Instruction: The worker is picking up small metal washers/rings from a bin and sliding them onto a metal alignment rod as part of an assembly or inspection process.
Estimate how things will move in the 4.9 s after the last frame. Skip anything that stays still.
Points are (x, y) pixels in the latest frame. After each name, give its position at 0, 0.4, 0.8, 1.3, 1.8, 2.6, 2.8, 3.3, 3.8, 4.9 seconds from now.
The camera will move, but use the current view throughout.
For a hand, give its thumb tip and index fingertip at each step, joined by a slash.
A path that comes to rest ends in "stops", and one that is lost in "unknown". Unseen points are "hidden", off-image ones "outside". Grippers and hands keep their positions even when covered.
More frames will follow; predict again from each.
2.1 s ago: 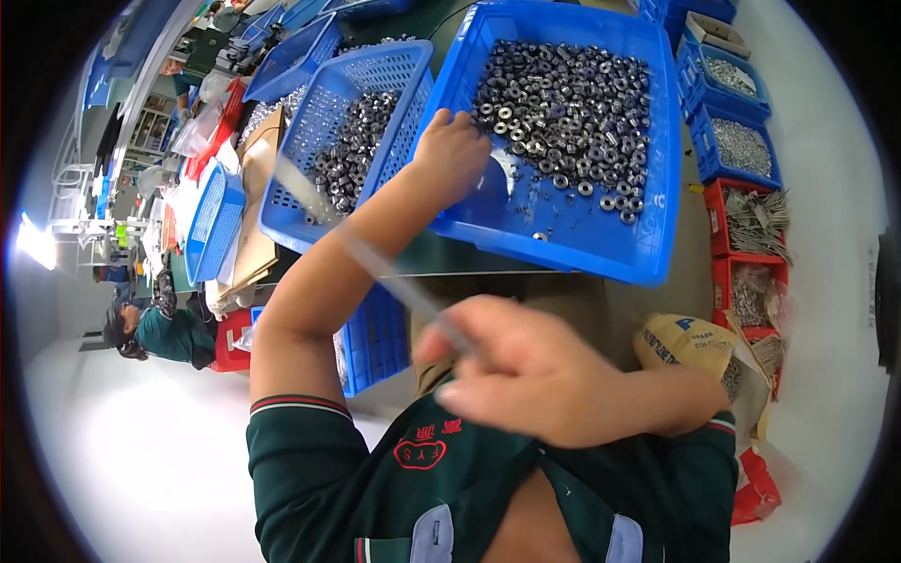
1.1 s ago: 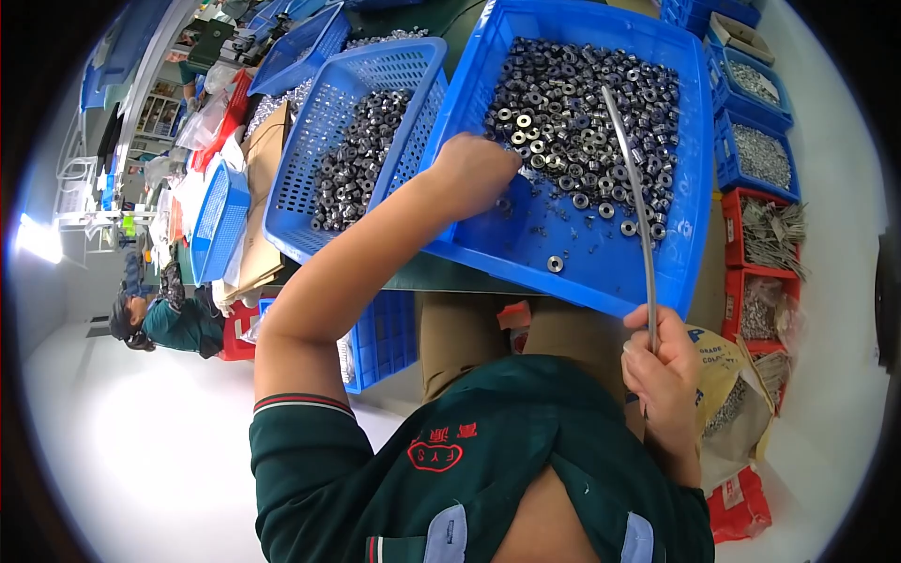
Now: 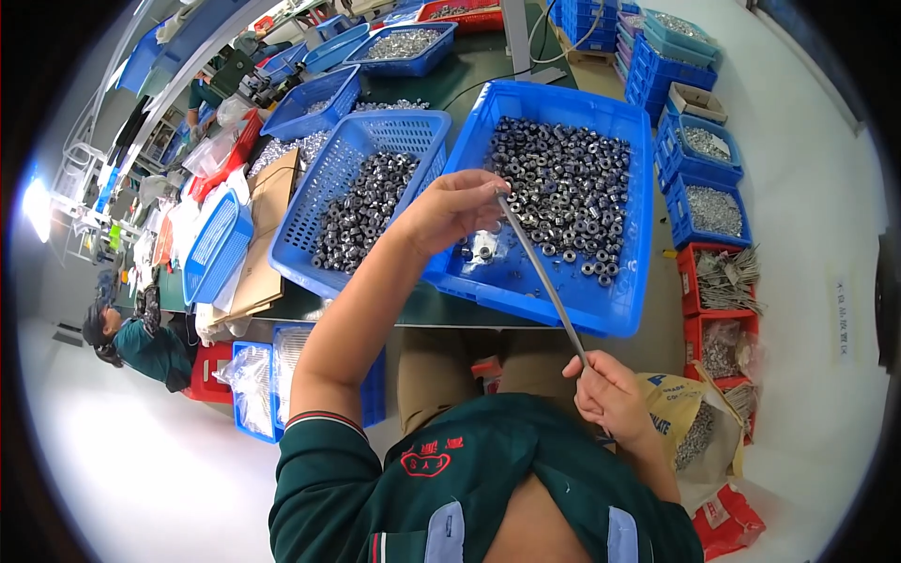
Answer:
metal rod: (563, 315) (564, 312) (582, 304) (589, 315) (584, 322) (577, 328) (574, 325) (567, 302) (588, 299) (573, 326)
small metal ring: (501, 190) (530, 232) (569, 261) (580, 276) (571, 286) (563, 300) (560, 293) (558, 278) (581, 274) (564, 306)
small metal ring: hidden hidden hidden hidden hidden (511, 203) (520, 198) (543, 238) hidden hidden
left hand: (491, 185)/(504, 188) (531, 234)/(536, 231) (499, 201)/(499, 189) (492, 221)/(491, 218) (512, 197)/(517, 199) (508, 190)/(517, 196) (514, 191)/(526, 197) (537, 233)/(555, 232) (504, 192)/(508, 187) (508, 200)/(517, 191)
right hand: (587, 371)/(572, 373) (583, 367)/(569, 369) (588, 344)/(575, 347) (593, 354)/(583, 360) (590, 359)/(582, 365) (593, 369)/(582, 379) (585, 365)/(574, 375) (593, 343)/(577, 362) (603, 340)/(589, 355) (589, 369)/(581, 382)

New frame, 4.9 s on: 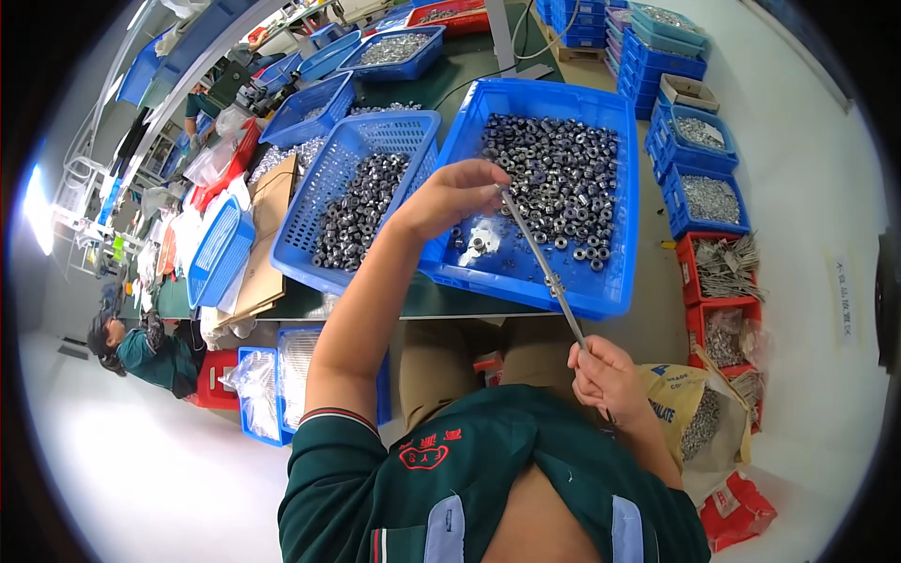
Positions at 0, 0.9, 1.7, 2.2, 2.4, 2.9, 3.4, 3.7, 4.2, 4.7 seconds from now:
metal rod: (566, 310) (563, 284) (577, 300) (560, 310) (560, 313) (560, 294) (576, 303) (578, 303) (564, 305) (559, 303)
small metal ring: (556, 290) (556, 268) (570, 283) (553, 297) (553, 300) (553, 279) (570, 286) (572, 284) (556, 289) (553, 287)
small metal ring: (503, 189) (546, 243) hidden hidden hidden hidden hidden hidden hidden hidden
small metal ring: hidden hidden hidden (498, 186) (503, 206) (538, 240) hidden hidden hidden hidden
small metal ring: hidden hidden hidden hidden hidden hidden hidden hidden (503, 181) (528, 235)
left hand: (496, 190)/(505, 182) (542, 241)/(553, 234) (483, 241)/(482, 228) (491, 180)/(503, 183) (503, 197)/(509, 199) (533, 231)/(543, 230) (463, 242)/(463, 240) (466, 224)/(467, 222) (494, 178)/(508, 173) (524, 233)/(531, 227)
right hand: (584, 352)/(577, 365) (587, 329)/(574, 349) (594, 339)/(585, 354) (581, 352)/(575, 367) (581, 353)/(573, 368) (578, 337)/(571, 351) (588, 340)/(581, 354) (589, 342)/(583, 355) (578, 350)/(574, 362) (573, 347)/(569, 360)

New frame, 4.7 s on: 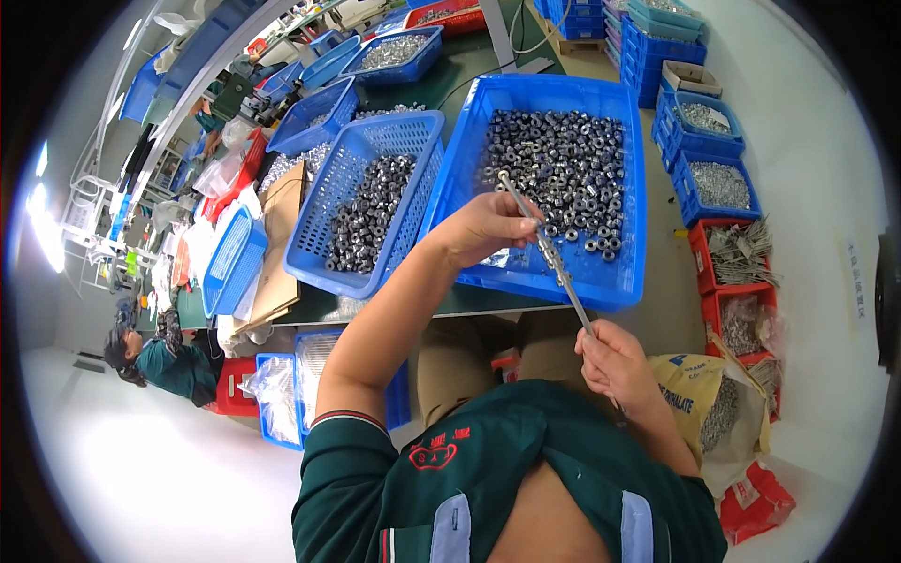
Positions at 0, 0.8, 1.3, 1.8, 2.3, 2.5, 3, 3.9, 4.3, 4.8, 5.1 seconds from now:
metal rod: (572, 294) (592, 300) (595, 295) (592, 296) (578, 288) (578, 287) (584, 287) (594, 295) (583, 299) (578, 290) (593, 291)
small metal ring: (565, 279) (583, 277) (589, 276) (585, 275) (573, 277) (573, 276) (575, 264) (587, 276) (576, 283) (572, 274) (587, 275)
small metal ring: hidden hidden hidden hidden (519, 171) (524, 172) (552, 212) hidden hidden hidden hidden
small metal ring: hidden hidden hidden hidden hidden hidden hidden hidden (520, 180) (538, 212) hidden
left hand: (533, 226)/(540, 220) (473, 217)/(477, 213) (484, 190)/(487, 183) (493, 190)/(495, 185) (507, 164)/(518, 163) (517, 170)/(527, 165) (548, 209)/(554, 208) (511, 203)/(511, 195) (511, 178)/(524, 173) (529, 216)/(542, 211) (509, 205)/(510, 192)
right hand: (588, 338)/(584, 352) (603, 337)/(599, 352) (606, 340)/(602, 349) (604, 338)/(600, 349) (594, 339)/(591, 351) (595, 335)/(591, 348) (592, 325)/(588, 337) (603, 336)/(601, 345) (598, 342)/(594, 352) (593, 332)/(588, 346) (603, 335)/(599, 344)

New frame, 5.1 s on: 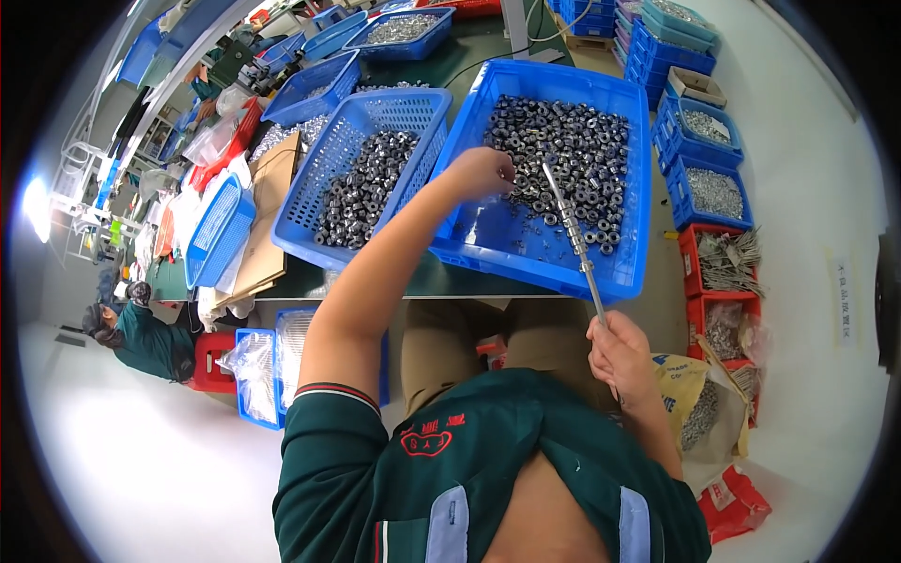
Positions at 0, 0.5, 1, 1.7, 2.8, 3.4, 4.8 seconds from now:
left hand: (508, 190)/(509, 177) (512, 180)/(510, 174) (525, 163)/(537, 164) (523, 182)/(517, 173) (535, 165)/(544, 173) (516, 189)/(517, 181) (506, 201)/(508, 189)

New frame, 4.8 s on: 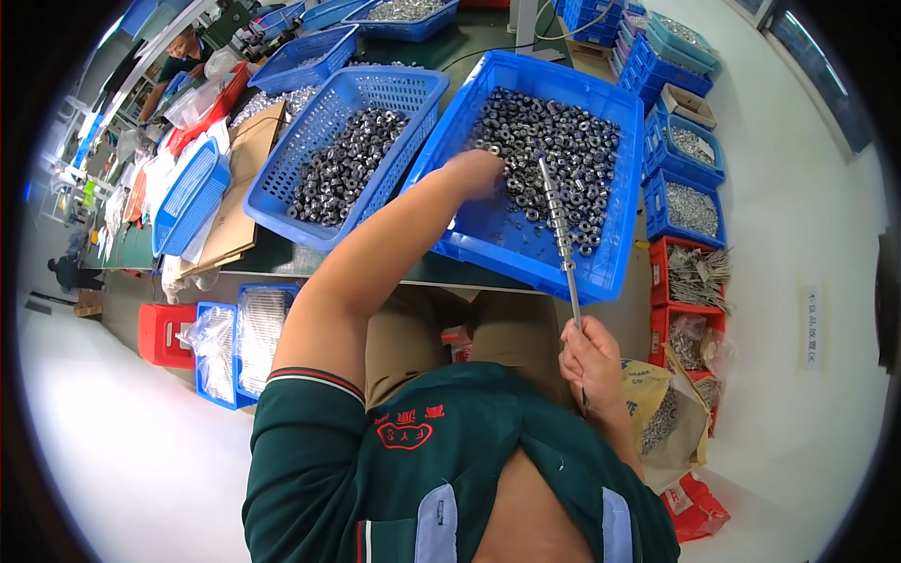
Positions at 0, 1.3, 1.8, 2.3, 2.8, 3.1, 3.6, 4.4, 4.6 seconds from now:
metal rod: (572, 281) (563, 279) (557, 281) (558, 272) (571, 277) (571, 277) (569, 277) (557, 265) (558, 264)
small metal ring: hidden (523, 148) (527, 158) (532, 172) hidden hidden hidden hidden hidden
small metal ring: hidden hidden hidden hidden hidden hidden (520, 119) (530, 145) (534, 146)
left hand: (488, 195)/(491, 183) (517, 137)/(530, 138) (524, 153)/(530, 156) (525, 162)/(541, 158) (495, 151)/(498, 147) (491, 154)/(494, 149) (514, 118)/(521, 112) (524, 131)/(535, 137) (526, 139)/(539, 141)

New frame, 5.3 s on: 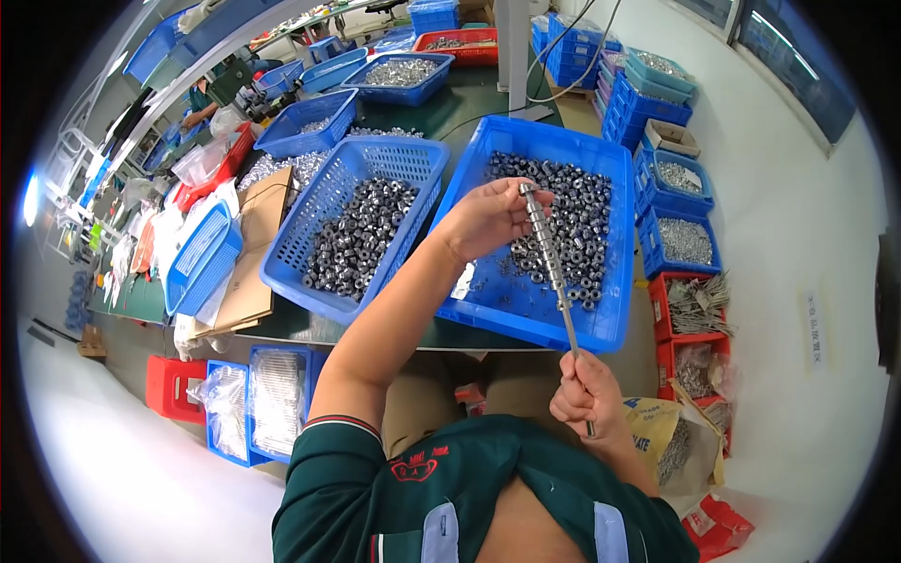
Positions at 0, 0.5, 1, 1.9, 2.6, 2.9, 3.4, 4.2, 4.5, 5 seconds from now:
metal rod: (565, 308) (554, 313) (555, 318) (581, 323) (580, 315) (577, 317) (552, 332) (556, 334) (543, 319) (430, 254)
small metal ring: (563, 304) (553, 306) (554, 314) (581, 320) (581, 320) (578, 322) (555, 337) (557, 337) (546, 322) hidden
small metal ring: hidden hidden hidden hidden (506, 210) (505, 217) (498, 207) (516, 226) (498, 207) hidden
left hand: (517, 186)/(536, 185) (522, 189)/(535, 197) (474, 157)/(487, 157) (516, 215)/(514, 198) (495, 202)/(511, 201) (493, 216)/(512, 200) (486, 200)/(491, 199) (507, 224)/(521, 214) (484, 203)/(503, 199) (421, 240)/(430, 221)
right hand: (588, 355)/(575, 375) (559, 357)/(557, 371) (560, 364)/(557, 379) (581, 368)/(578, 382) (577, 374)/(578, 382) (572, 379)/(576, 384) (554, 392)/(561, 395) (564, 384)/(561, 394) (554, 365)/(551, 378) (428, 251)/(429, 262)

